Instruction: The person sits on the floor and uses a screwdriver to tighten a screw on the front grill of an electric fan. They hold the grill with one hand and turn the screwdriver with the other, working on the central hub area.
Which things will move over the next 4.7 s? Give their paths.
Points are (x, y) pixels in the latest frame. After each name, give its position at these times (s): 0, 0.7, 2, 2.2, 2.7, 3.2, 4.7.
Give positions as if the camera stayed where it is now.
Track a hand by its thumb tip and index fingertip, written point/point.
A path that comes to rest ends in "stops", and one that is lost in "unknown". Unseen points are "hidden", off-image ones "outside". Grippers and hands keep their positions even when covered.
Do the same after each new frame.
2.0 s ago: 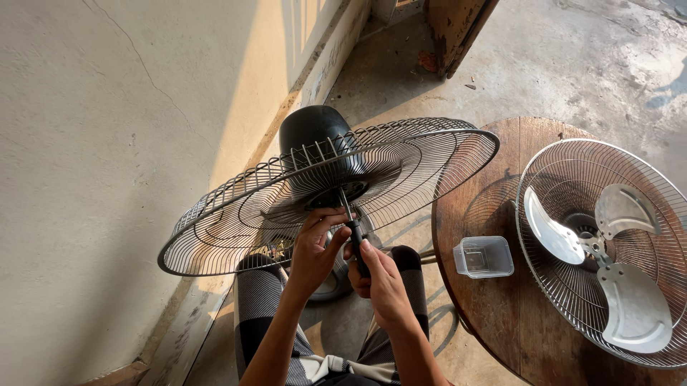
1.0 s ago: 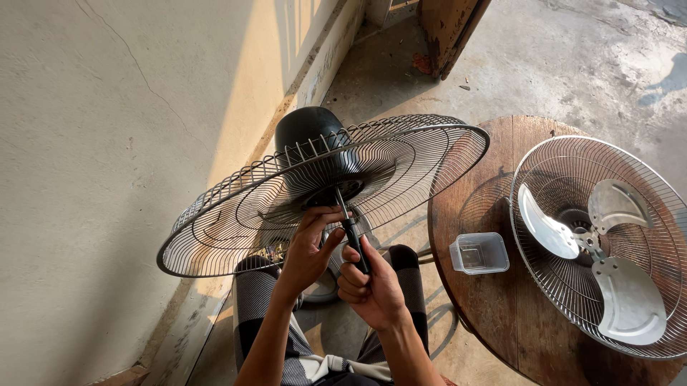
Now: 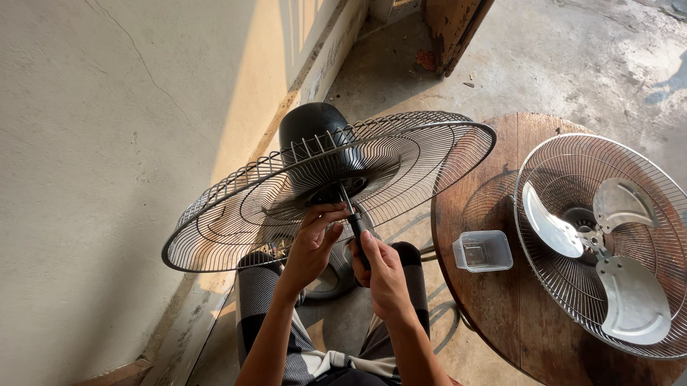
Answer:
left hand: (340, 225)/(350, 214) (341, 225)/(350, 213) (302, 218)/(273, 208) (300, 214)/(255, 204) (316, 210)/(269, 201) (315, 206)/(271, 201) (315, 204)/(265, 195)
right hand: (370, 234)/(352, 253) (364, 235)/(352, 256) (363, 234)/(353, 251) (362, 234)/(352, 250) (353, 234)/(351, 251) stops

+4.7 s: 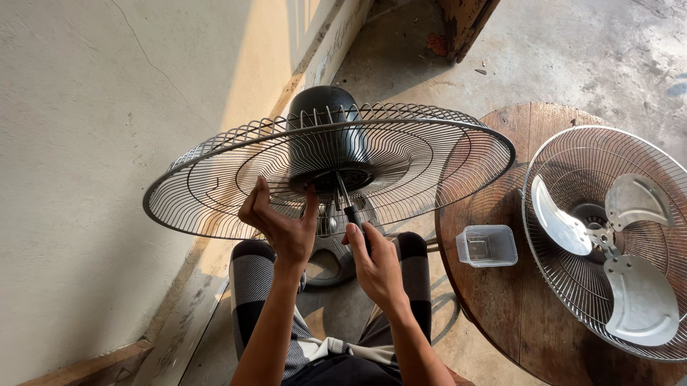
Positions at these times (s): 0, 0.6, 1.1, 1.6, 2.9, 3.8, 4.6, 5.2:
black-handled screwdriver: (353, 218) (354, 218) (364, 219) (401, 186) stops
left hand: (316, 192)/(264, 181) (320, 180)/(285, 161) (319, 184)/(286, 166) (318, 181)/(280, 161) (317, 179)/(287, 155) (311, 184)/(282, 158) (310, 183)/(279, 161) (311, 184)/(276, 162)
right hand: (352, 226)/(345, 243) (354, 228)/(346, 232) (363, 233)/(359, 223) (373, 182)/(393, 185) stops

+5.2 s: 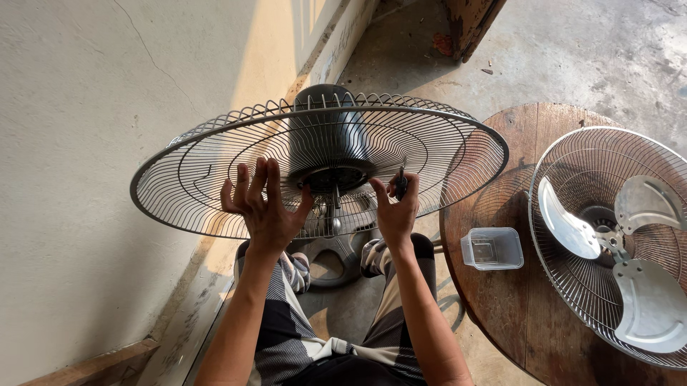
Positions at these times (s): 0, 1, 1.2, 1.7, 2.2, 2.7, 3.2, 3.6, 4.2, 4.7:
black-handled screwdriver: (400, 184) (399, 183) (398, 183) (395, 193) (377, 221) (372, 220) stops
black electric fan with wire grill: (323, 165) (324, 164) (323, 167) (326, 179) (329, 182) (330, 178) (331, 177) stops
left hand: (309, 186)/(273, 164) (308, 188)/(268, 168) (306, 186)/(269, 167) (321, 203)/(276, 178) (341, 213)/(287, 185) (347, 211)/(294, 187) (351, 209)/(298, 191) (349, 208)/(335, 202) (355, 203)/(361, 199) (358, 204)/(365, 200)
right hand: (371, 182)/(391, 183) (374, 178)/(393, 178) (372, 180)/(393, 180) (377, 193)/(392, 191) (374, 227)/(385, 220) (365, 225)/(376, 216) (363, 221)/(370, 215) stops

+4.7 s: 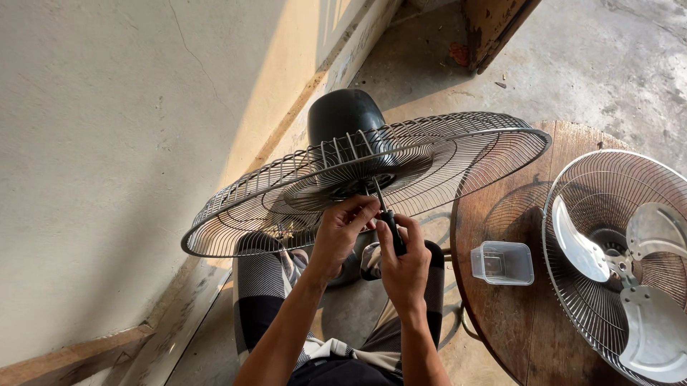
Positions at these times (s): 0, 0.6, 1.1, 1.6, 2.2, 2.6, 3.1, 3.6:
left hand: (374, 208)/(381, 205) (375, 209)/(381, 208) (377, 215)/(384, 208) (375, 216)/(387, 211) (375, 212)/(375, 216) (374, 212)/(379, 214) (375, 216)/(381, 220) (374, 213)/(375, 224)
right hand: (382, 225)/(389, 218) (379, 223)/(391, 217) (381, 229)/(394, 211) (382, 228)/(387, 217) (373, 244)/(374, 231) (380, 246)/(374, 247) (392, 242)/(364, 249) (390, 248)/(370, 269)

